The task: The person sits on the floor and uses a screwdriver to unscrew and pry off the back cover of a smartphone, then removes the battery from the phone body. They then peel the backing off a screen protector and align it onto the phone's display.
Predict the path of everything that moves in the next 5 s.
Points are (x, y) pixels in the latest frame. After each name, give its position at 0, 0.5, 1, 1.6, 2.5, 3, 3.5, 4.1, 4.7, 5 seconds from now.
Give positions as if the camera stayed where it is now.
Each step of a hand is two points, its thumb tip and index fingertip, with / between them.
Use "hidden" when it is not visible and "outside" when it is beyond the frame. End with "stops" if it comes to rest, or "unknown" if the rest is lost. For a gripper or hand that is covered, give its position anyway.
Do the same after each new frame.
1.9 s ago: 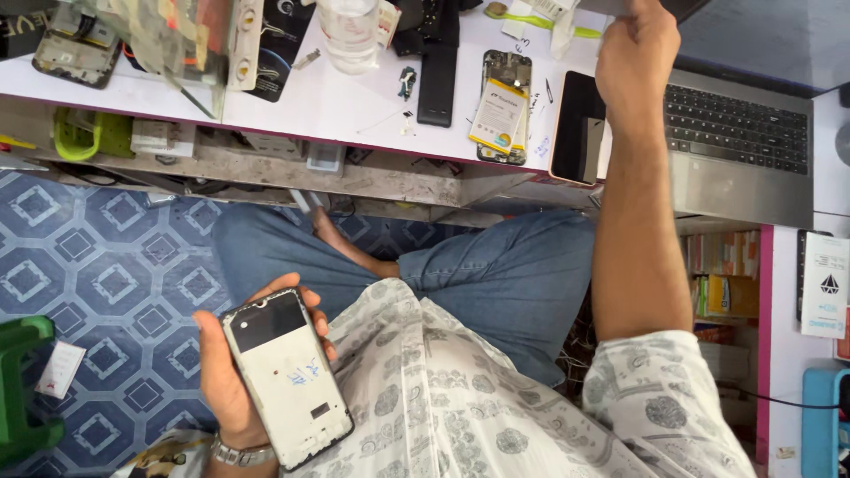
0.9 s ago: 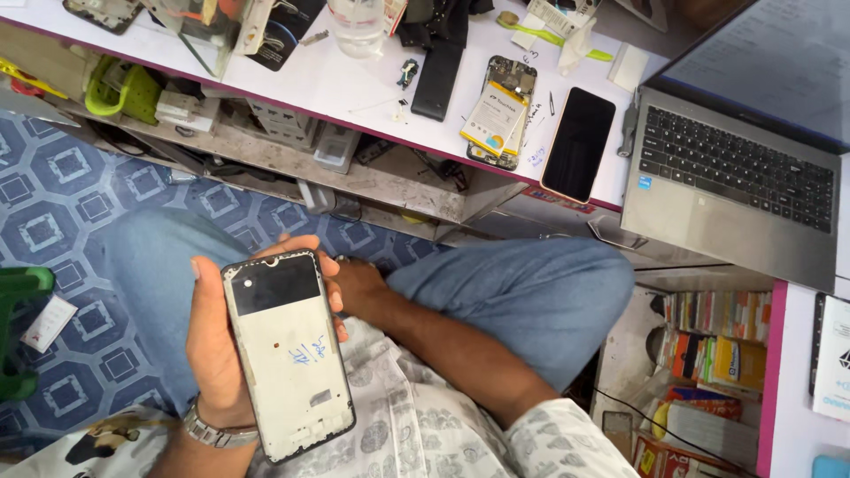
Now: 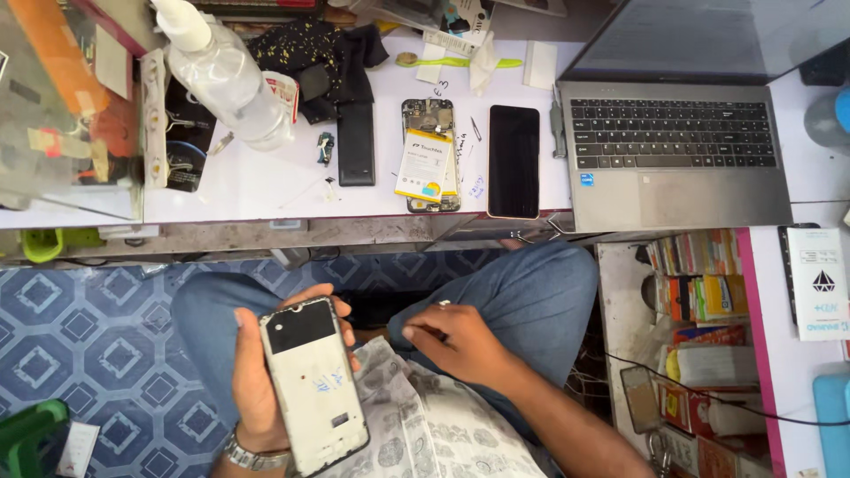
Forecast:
opened smartphone body: (315, 385) (306, 316) (348, 356) (347, 379) (290, 393) (290, 386) (311, 363) (336, 384) (349, 404) (346, 407)
yellow and white phone battery: (424, 166) (424, 166) (424, 166) (424, 166) (431, 152) (448, 176) (367, 383) (347, 400) (354, 428) (351, 432)
left hand: (235, 311)/(327, 289) (327, 285)/(298, 251) (318, 324)/(325, 296) (295, 381)/(309, 345) (258, 370)/(279, 351) (260, 368)/(285, 345) (300, 389)/(311, 341) (306, 407)/(317, 350) (323, 452)/(322, 382) (321, 456)/(320, 385)
right hand: (409, 335)/(410, 332) (314, 376)/(304, 316) (372, 360)/(350, 328) (396, 381)/(373, 346) (405, 165)/(464, 125) (451, 170)/(456, 144) (383, 378)/(369, 350) (371, 380)/(371, 354) (374, 401)/(367, 370) (372, 403)/(364, 378)

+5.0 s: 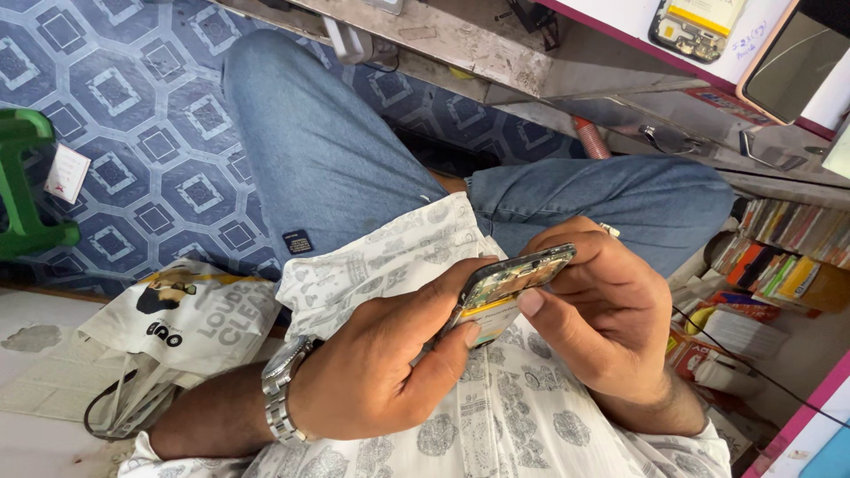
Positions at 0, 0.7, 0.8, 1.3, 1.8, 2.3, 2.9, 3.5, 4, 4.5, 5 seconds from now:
opened smartphone body: (505, 293) (491, 289) (491, 287) (473, 269) (467, 266) (471, 269) (468, 268) (465, 266) (468, 268) (462, 262) (459, 261)
yellow and white phone battery: (490, 319) (480, 315) (480, 312) (468, 290) (463, 287) (467, 288) (462, 292) (460, 286) (462, 292) stops
left hand: (461, 339)/(485, 256) (458, 328)/(473, 249) (459, 325)/(472, 242) (450, 286)/(470, 224) (450, 286)/(466, 229) (453, 293)/(470, 230) (446, 280)/(469, 238) (432, 259)/(464, 247) (436, 262)/(468, 238) (424, 239)/(458, 234) (419, 243)/(455, 233)
right hand: (532, 297)/(535, 266) (517, 290)/(512, 266) (515, 287)/(510, 263) (516, 268)/(518, 226) (504, 265)/(516, 243) (497, 283)/(510, 266) (501, 268)/(515, 249) (493, 267)/(503, 244) (501, 258)/(509, 247) (500, 282)/(507, 261) (502, 280)/(496, 268)

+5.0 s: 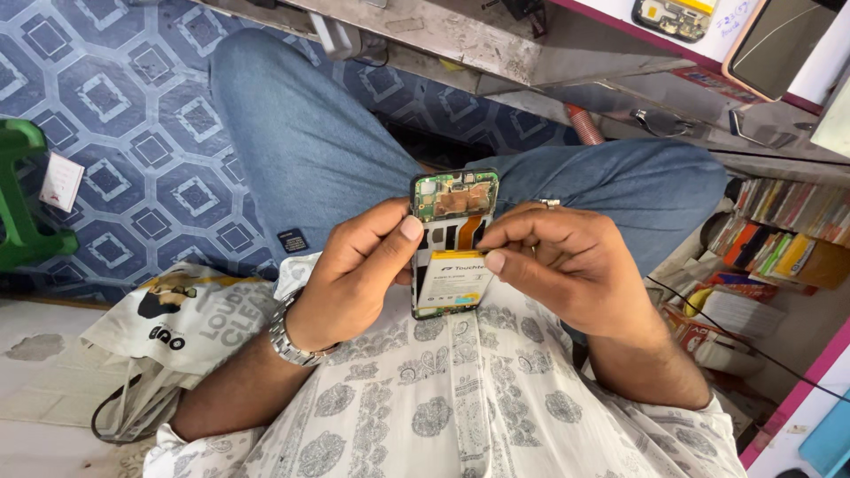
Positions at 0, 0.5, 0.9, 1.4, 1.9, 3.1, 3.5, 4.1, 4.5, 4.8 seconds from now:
opened smartphone body: (452, 244) (449, 241) (443, 237) (416, 231) (401, 228) hidden (366, 193) (398, 205) (343, 182) (315, 193)
yellow and white phone battery: (456, 280) (450, 289) (462, 293) outside outside stops
white screen packet with diamond logo: hidden hidden hidden outside outside outside outside outside (619, 219) (531, 171)
left hand: (411, 227)/(447, 217) (406, 226)/(443, 217) (397, 220)/(430, 212) (362, 204)/(395, 196) (346, 199)/(377, 186) unknown
right hand: (494, 262)/(488, 250) (490, 267)/(483, 259) (490, 269)/(488, 262) outside outside outside outside outside (629, 230)/(625, 213) (537, 189)/(524, 158)

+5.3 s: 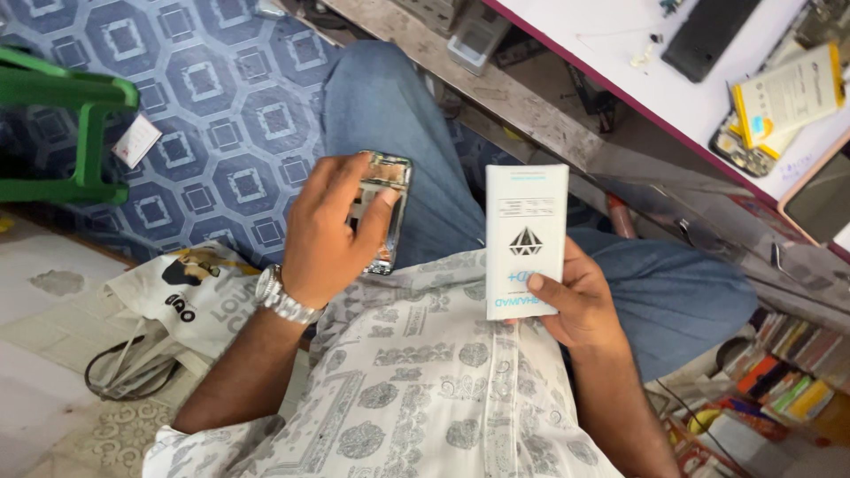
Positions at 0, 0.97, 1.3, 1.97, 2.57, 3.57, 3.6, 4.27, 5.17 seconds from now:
opened smartphone body: (380, 215) (378, 215) (378, 215) (378, 215) (377, 199) (404, 200) (413, 201) (460, 258) (539, 301)
white screen packet with diamond logo: (526, 242) (389, 203) (265, 21) hidden hidden hidden hidden hidden hidden
replacement phone screen with flex cable: hidden (502, 266) (525, 241) (538, 226) (571, 235) (754, 341) (750, 350) (692, 333) (552, 302)
left hand: (392, 203)/(372, 159) (338, 159)/(339, 115) (211, 84)/(158, 28) unknown
right hand: (532, 281)/(522, 235) (541, 275)/(522, 253) (557, 246)/(543, 230) (572, 228)/(557, 216) (607, 215)/(588, 224) (724, 404)/(758, 288) (725, 411)/(758, 290) (591, 397)/(638, 306) (498, 382)/(555, 289)

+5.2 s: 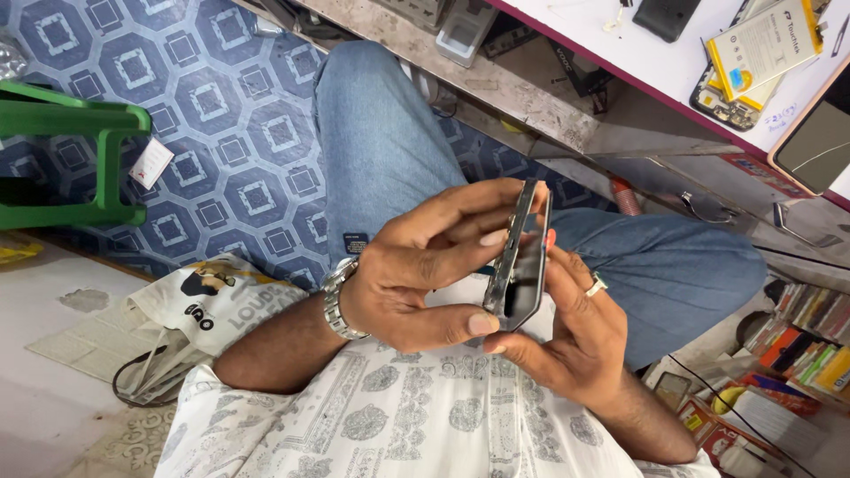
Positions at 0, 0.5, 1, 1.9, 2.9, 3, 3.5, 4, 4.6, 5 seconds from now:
opened smartphone body: (510, 252) (515, 260) (500, 250) (481, 228) (519, 212) (523, 232) (539, 244) (546, 243) stops
replacement phone screen with flex cable: (534, 263) (522, 260) (505, 248) (497, 220) (516, 213) (521, 232) (538, 244) (543, 243) stops
left hand: (484, 318)/(508, 253) (495, 334)/(511, 259) (495, 283)/(494, 199) (452, 182)/(484, 124) (458, 202)/(458, 147) (473, 207)/(484, 160) (527, 265)/(533, 232) (527, 252)/(532, 234) (526, 258)/(528, 242) (532, 289)/(535, 269)
right hand: (487, 348)/(535, 249) (474, 343)/(521, 254) (465, 348)/(511, 233) (532, 296)/(524, 273) (568, 283)/(560, 244) (575, 296)/(545, 245) (603, 269)/(525, 231) (612, 274)/(535, 224) (614, 272)/(538, 223) (601, 255)/(541, 231)

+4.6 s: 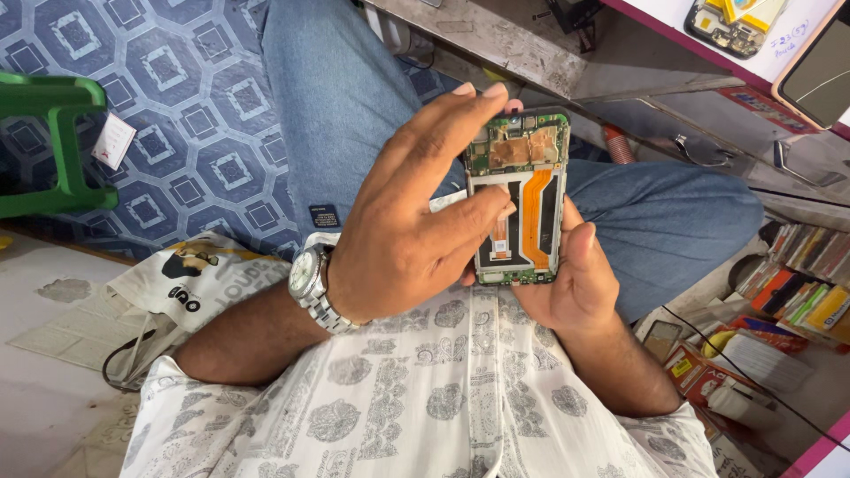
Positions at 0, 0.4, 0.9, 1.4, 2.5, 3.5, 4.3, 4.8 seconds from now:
opened smartphone body: (517, 199) (525, 197) (523, 231) (527, 240) (533, 239) (533, 237) (523, 237) (522, 227)
replacement phone screen with flex cable: (517, 199) (525, 197) (523, 231) (527, 240) (533, 239) (533, 237) (523, 237) (522, 227)
left hand: (498, 218)/(498, 200) (506, 252)/(508, 230) (499, 241)/(504, 214) (502, 232)/(489, 136) (488, 226)/(505, 149) (487, 222)/(498, 144) (482, 221)/(487, 145) (486, 211)/(488, 132)
right hand: (599, 226)/(516, 176) (587, 207)/(521, 185) (591, 259)/(495, 207) (589, 269)/(500, 214) (511, 283)/(532, 236) (504, 283)/(530, 223) (500, 280)/(520, 235) (501, 273)/(518, 218)

